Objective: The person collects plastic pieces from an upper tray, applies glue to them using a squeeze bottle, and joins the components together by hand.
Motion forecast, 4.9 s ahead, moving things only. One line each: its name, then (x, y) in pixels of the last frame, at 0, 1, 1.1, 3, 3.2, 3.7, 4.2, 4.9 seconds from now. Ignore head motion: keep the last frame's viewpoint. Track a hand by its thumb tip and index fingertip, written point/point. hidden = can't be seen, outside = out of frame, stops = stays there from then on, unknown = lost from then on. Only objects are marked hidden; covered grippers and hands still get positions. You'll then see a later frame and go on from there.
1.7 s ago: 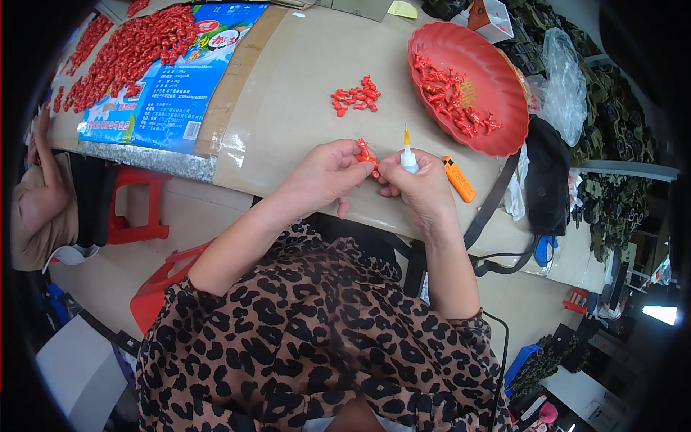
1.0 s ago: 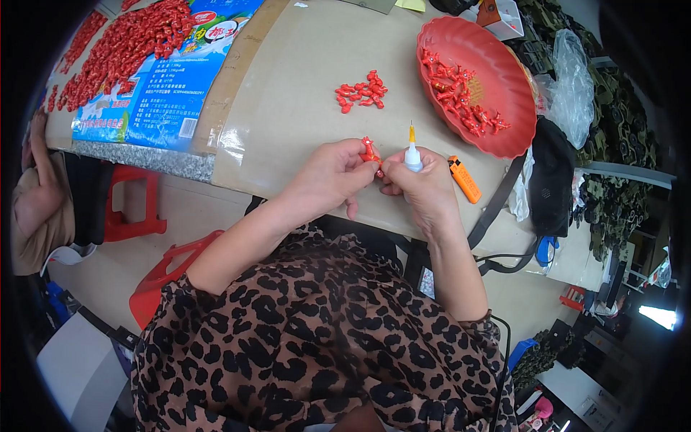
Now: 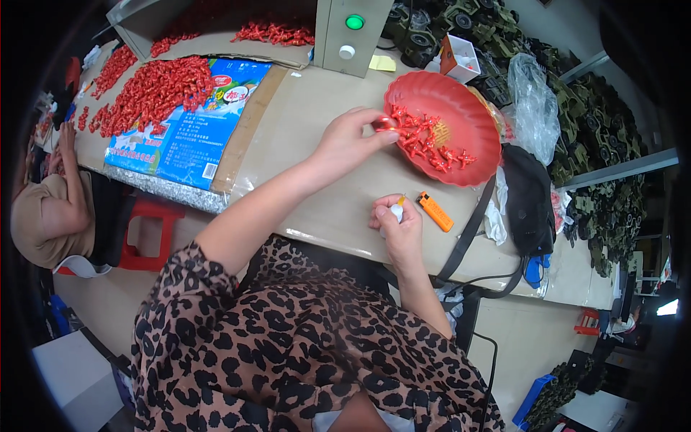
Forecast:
white glue bottle with yellow nozzle: (396, 212) (405, 221) (404, 220) (408, 181) (404, 185) (401, 200) stops
left hand: (395, 135)/(389, 134) (287, 46)/(288, 40) (287, 46)/(288, 40) (345, 197)/(341, 180) (350, 193)/(345, 179) (350, 196)/(344, 182) stops
right hand: (378, 210)/(377, 207) (392, 215)/(391, 215) (391, 214)/(391, 214) (424, 177)/(412, 171) (416, 180)/(407, 174) (403, 197)/(405, 189) (394, 202)/(402, 193) (392, 200)/(400, 193)

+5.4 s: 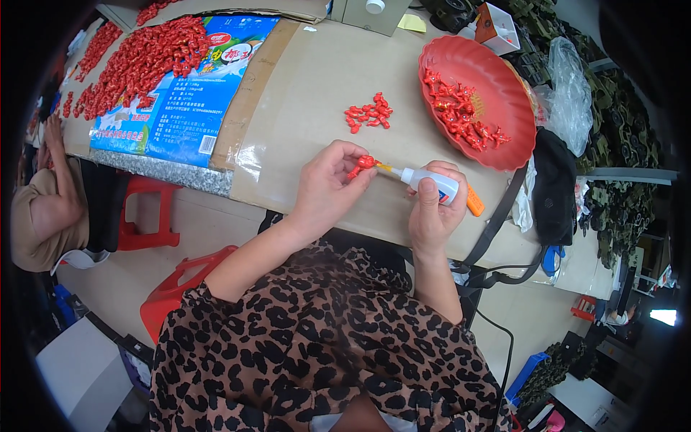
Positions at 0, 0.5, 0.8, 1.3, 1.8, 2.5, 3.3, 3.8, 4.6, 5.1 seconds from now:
white glue bottle with yellow nozzle: (432, 184) (437, 166) (437, 166) (434, 165) (428, 174) (427, 176) (427, 179) (436, 180) (432, 185) (432, 184)
red plastic figurine: (364, 163) (364, 153) (360, 147) (362, 168) (361, 177) (360, 178) (359, 177) (365, 158) stops
left hand: (372, 173)/(366, 157) (371, 163)/(371, 144) (361, 152)/(363, 134) (359, 154)/(366, 158) (368, 161)/(368, 176) (365, 162)/(367, 176) (363, 158)/(369, 171) (357, 157)/(370, 148) (357, 163)/(367, 157) (357, 165)/(367, 157)
right hand: (427, 181)/(435, 174) (460, 162)/(444, 155) (462, 163)/(442, 155) (456, 160)/(438, 153) (435, 168)/(428, 162) (429, 171)/(428, 164) (430, 172)/(430, 165) (450, 175)/(442, 168) (435, 180)/(433, 171) (434, 179)/(432, 171)

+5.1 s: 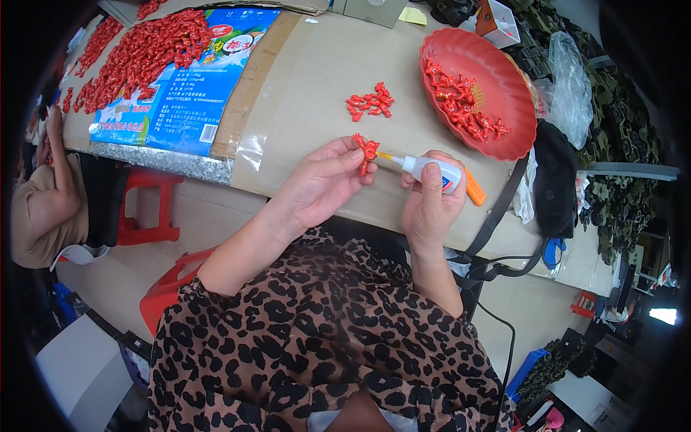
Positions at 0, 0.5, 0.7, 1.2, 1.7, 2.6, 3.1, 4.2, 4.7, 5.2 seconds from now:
white glue bottle with yellow nozzle: (434, 172) (436, 173) (437, 173) (440, 175) (440, 162) (402, 123) (406, 127) (426, 180) (425, 186) (435, 180)
red plastic figurine: (367, 150) (368, 149) (368, 150) (368, 150) (369, 162) (341, 164) (342, 163) (370, 174) (348, 156) (356, 171)
small red plastic limb piece: hidden hidden hidden hidden hidden hidden hidden (390, 180) (384, 178) (402, 170)
left hand: (358, 152)/(369, 146) (360, 152)/(367, 145) (361, 152)/(366, 145) (362, 154)/(366, 145) (356, 155)/(366, 156) (332, 169)/(350, 156) (336, 163)/(355, 165) (363, 172)/(376, 166) (336, 156)/(352, 145) (347, 170)/(362, 162)

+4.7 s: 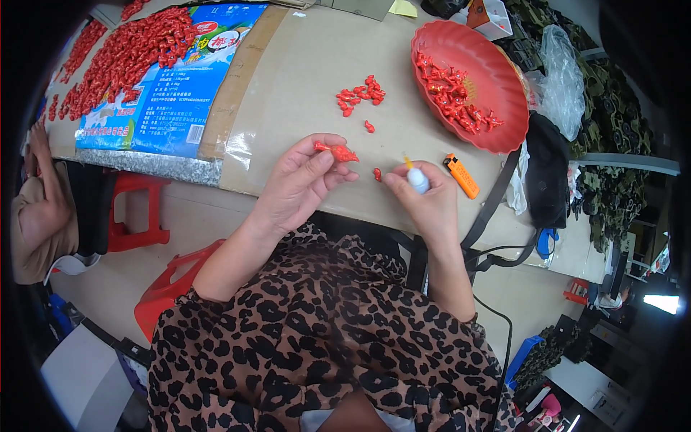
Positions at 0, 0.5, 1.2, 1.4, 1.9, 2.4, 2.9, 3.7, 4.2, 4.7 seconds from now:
white glue bottle with yellow nozzle: (418, 180) (429, 175) (417, 183) (415, 188) (412, 191) (409, 186) (408, 183) (399, 165) stops
red plastic figurine: (340, 153) (348, 168) (360, 178) (359, 177) (359, 178) (359, 180) (362, 174) (357, 163) stops
small red plastic limb piece: (377, 174) (396, 166) (376, 180) (375, 180) (374, 181) hidden hidden hidden hidden hidden
left hand: (327, 154)/(344, 141) (339, 168)/(354, 158) (353, 181)/(365, 171) (353, 178)/(366, 169) (355, 181)/(366, 170) (356, 184)/(367, 173) (358, 179)/(370, 165) (359, 171)/(367, 166) (356, 171)/(365, 165) (357, 169)/(368, 158)
right hand: (393, 176)/(399, 177) (397, 175)/(400, 167) (387, 182)/(387, 181) (384, 183)/(385, 182) (381, 186)/(383, 184) (379, 182)/(379, 181) (379, 184)/(380, 181) (372, 171)/(371, 170) stops

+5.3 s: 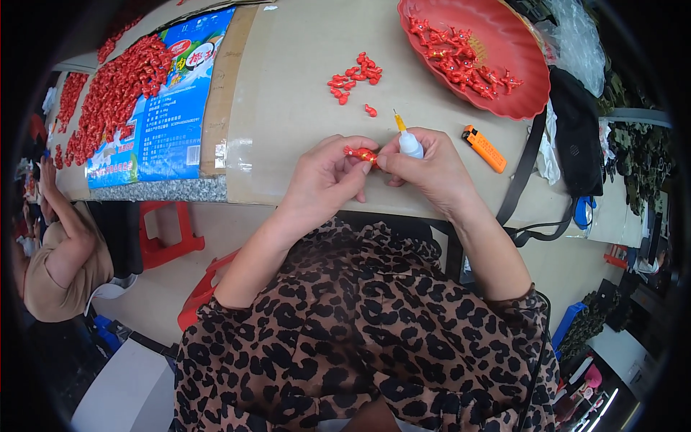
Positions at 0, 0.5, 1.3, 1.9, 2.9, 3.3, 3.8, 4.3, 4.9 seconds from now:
white glue bottle with yellow nozzle: (410, 147) (413, 144) (410, 134) (408, 127) (411, 127) (410, 128) (410, 129) (411, 131) (414, 133)
red plastic figurine: (363, 154) (364, 152) (365, 141) stops
left hand: (368, 169)/(376, 150) (370, 166)/(378, 147) (372, 155)/(378, 142) (372, 145)/(376, 136) (377, 143)/(379, 146) (376, 147)/(375, 149) stops
right hand: (384, 158)/(384, 161) (384, 155)/(385, 156) (383, 145)/(382, 145) (385, 138)/(386, 143) (386, 139)/(386, 142) (384, 139)/(383, 142) (384, 140)/(383, 142) stops

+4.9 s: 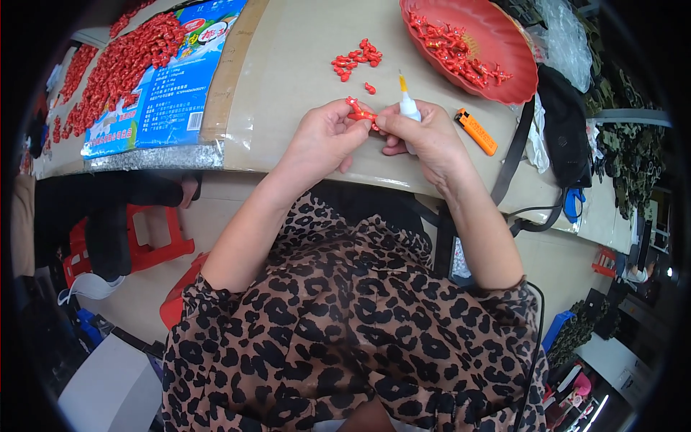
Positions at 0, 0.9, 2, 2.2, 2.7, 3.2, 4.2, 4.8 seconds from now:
white glue bottle with yellow nozzle: (409, 112) (416, 124) (420, 126) (428, 129) (426, 132) (416, 132) (404, 128) (404, 128)
red plastic figurine: (363, 113) (368, 121) (382, 136) (379, 133) (376, 130) (370, 130) (362, 138) (362, 140)
left hand: (369, 125)/(374, 126) (367, 126)/(381, 113) (392, 161)/(391, 135) (392, 158)/(379, 130) (388, 153)/(370, 126) (377, 144)/(381, 124) (361, 142)/(373, 132) (360, 144)/(373, 133)
right hand: (383, 120)/(381, 122) (386, 131)/(388, 125) (398, 116)/(397, 117) (407, 119)/(405, 119) (403, 129)/(399, 129) (390, 137)/(388, 138) (379, 139)/(380, 140) (381, 140)/(381, 142)

